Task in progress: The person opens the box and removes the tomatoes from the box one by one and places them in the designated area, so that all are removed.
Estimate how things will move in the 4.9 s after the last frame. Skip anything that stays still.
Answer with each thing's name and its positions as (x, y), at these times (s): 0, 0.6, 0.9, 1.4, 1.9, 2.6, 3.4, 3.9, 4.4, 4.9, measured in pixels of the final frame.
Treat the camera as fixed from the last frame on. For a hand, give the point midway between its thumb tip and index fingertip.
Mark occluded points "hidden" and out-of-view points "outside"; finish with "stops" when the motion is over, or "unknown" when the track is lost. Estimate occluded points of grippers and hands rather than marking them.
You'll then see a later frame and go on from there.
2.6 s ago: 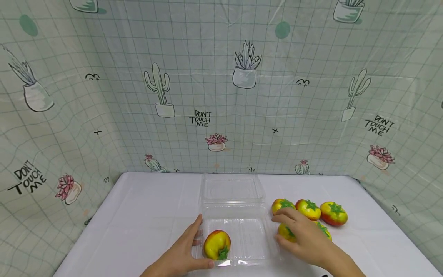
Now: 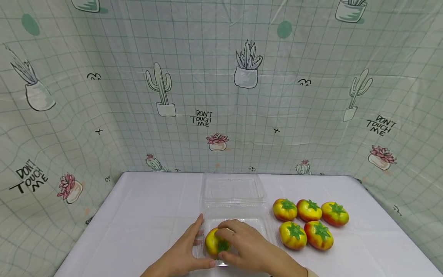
yellow-red tomato with green stem: (217, 242) (218, 241) (219, 238) (221, 236) (223, 235) (226, 232) (243, 225) (263, 222) (282, 218) (301, 215)

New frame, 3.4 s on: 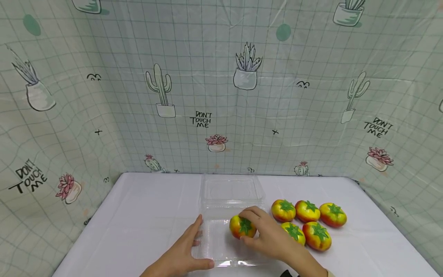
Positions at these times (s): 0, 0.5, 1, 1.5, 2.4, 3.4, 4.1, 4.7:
yellow-red tomato with green stem: (242, 226) (261, 222) (280, 219) (299, 216) (331, 213) (346, 228) (343, 233) (342, 234)
right hand: (241, 225) (259, 221) (278, 217) (296, 213) (326, 209) (340, 226) (337, 231) (336, 231)

